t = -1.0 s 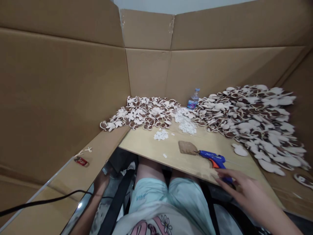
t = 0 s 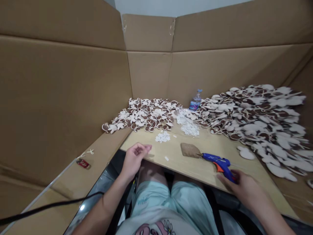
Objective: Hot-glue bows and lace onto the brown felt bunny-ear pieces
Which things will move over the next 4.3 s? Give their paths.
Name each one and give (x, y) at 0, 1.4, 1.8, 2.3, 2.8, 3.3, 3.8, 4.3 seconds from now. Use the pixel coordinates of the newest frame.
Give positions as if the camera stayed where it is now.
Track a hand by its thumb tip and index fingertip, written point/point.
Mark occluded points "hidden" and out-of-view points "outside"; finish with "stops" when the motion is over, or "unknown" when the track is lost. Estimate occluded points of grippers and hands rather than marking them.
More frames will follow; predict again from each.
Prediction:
blue hot glue gun: hidden (260, 142) (254, 136) (244, 138) (245, 139) (245, 140) (239, 139) (244, 134)
brown felt bunny piece with bow: hidden (190, 149) (205, 153) (198, 150) (197, 149) (196, 148) (190, 147) (184, 153)
left hand: (149, 148)/(148, 151) (193, 151)/(193, 152) (219, 160)/(222, 155) (210, 147)/(216, 149) (210, 146)/(214, 151) (208, 145)/(212, 149) (200, 148)/(193, 150) (192, 152)/(185, 147)

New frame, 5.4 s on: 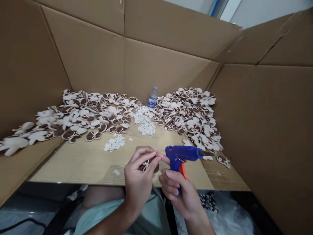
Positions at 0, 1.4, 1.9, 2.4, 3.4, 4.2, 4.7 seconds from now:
blue hot glue gun: (181, 157) (210, 168) (209, 168) (199, 167) (178, 156) (165, 156) (160, 157)
brown felt bunny piece with bow: (148, 165) (164, 180) (166, 183) (84, 201) (32, 196) (129, 156) (130, 158)
left hand: (158, 156)/(160, 154) (175, 173)/(178, 175) (178, 172)/(184, 176) (89, 183)/(91, 191) (50, 190)/(11, 194) (131, 162)/(130, 152) (132, 163)/(131, 152)
right hand: (166, 171)/(160, 164) (193, 187)/(194, 204) (192, 187)/(194, 205) (177, 178)/(170, 166) (170, 165)/(172, 162) (159, 167)/(165, 167) (158, 167)/(162, 169)

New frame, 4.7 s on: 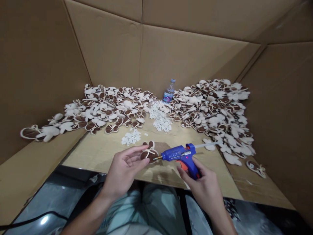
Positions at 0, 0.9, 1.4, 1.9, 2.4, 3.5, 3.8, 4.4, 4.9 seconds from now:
brown felt bunny piece with bow: (149, 153) (150, 154) (149, 154) (148, 153) (143, 151) (137, 146) (150, 151) (154, 155) (155, 156)
small white tag: (134, 167) (134, 167) (134, 167) (134, 167) (134, 167) (144, 175) (163, 171) (173, 167) (166, 170)
left hand: (151, 159)/(150, 148) (150, 159)/(148, 148) (150, 158)/(147, 148) (149, 158)/(147, 148) (146, 154)/(142, 145) (137, 149)/(136, 147) (152, 161)/(152, 155) (159, 170)/(156, 159) (156, 171)/(157, 162)
right hand: (178, 166)/(182, 168) (182, 166)/(184, 166) (183, 166)/(185, 163) (185, 166)/(186, 162) (186, 159)/(187, 159) (148, 177)/(149, 177) (165, 173)/(170, 170) (173, 169)/(175, 166) (171, 175)/(169, 175)

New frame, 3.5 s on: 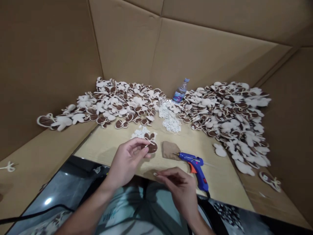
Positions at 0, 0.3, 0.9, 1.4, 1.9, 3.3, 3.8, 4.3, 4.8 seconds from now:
brown felt bunny piece with bow: (151, 144) (164, 150) (168, 155) (168, 156) (171, 160) (171, 164) (172, 165) (173, 168) (178, 171)
small white tag: (156, 174) (179, 172) (194, 169) (185, 171) (181, 171) hidden hidden (180, 177) hidden
left hand: (151, 147)/(150, 145) (166, 161)/(166, 155) (173, 172)/(171, 160) (168, 172)/(170, 162) (170, 171)/(172, 167) (175, 173)/(166, 169) (178, 178)/(167, 170) (178, 183)/(169, 170) (179, 179)/(180, 179)
right hand: (159, 176)/(160, 176) (179, 175)/(184, 172) (188, 172)/(191, 169) (185, 178)/(184, 178) (181, 178)/(179, 176) (177, 191)/(187, 174) (175, 193)/(185, 178) (179, 187)/(186, 174) (176, 182)/(184, 177)

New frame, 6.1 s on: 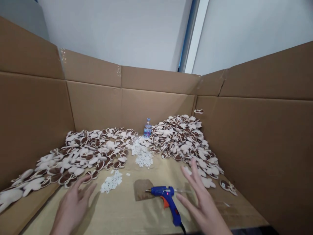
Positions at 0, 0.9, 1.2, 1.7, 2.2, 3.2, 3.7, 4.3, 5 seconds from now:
blue hot glue gun: (164, 195) (165, 196) (166, 195) (167, 187) (159, 191) (160, 191) (160, 190) (162, 188) (174, 194)
brown felt bunny piece with bow: (90, 176) (97, 184) (122, 189) (130, 193) (131, 194) (131, 196) (131, 196) (131, 196) (119, 186)
left hand: (95, 183)/(92, 177) (106, 183)/(104, 181) (126, 191)/(119, 196) (130, 196)/(129, 198) (132, 199)/(134, 196) (131, 200)/(133, 197) (131, 200)/(133, 197) (131, 200)/(133, 198) (121, 190)/(120, 189)
right hand: (181, 193)/(184, 168) (171, 207)/(175, 205) (174, 207)/(174, 208) (170, 200)/(172, 195) (160, 206)/(162, 197) (162, 204)/(163, 193) (163, 203)/(165, 193) (166, 200)/(167, 190) (177, 203)/(181, 209)

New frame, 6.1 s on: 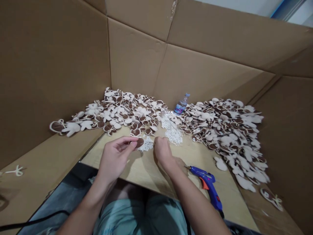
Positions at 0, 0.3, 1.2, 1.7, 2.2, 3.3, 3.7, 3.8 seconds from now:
brown felt bunny piece with bow: (137, 140) (138, 141) (143, 142) (149, 146) (151, 148) (152, 153) (152, 154) (152, 156)
small white tag: hidden hidden (157, 152) (160, 157) (157, 157) (160, 163) hidden hidden
left hand: (138, 142)/(139, 140) (140, 143)/(140, 141) (143, 145)/(145, 143) (155, 158)/(154, 150) (155, 158)/(155, 155) (157, 164)/(149, 162) (158, 167)/(147, 161) (159, 169)/(147, 164)
right hand: (161, 144)/(155, 145) (158, 144)/(154, 145) (158, 150)/(160, 149) (161, 159)/(167, 158) (159, 160)/(166, 162) (161, 163)/(165, 160) (159, 180)/(167, 156) (160, 182)/(168, 155)

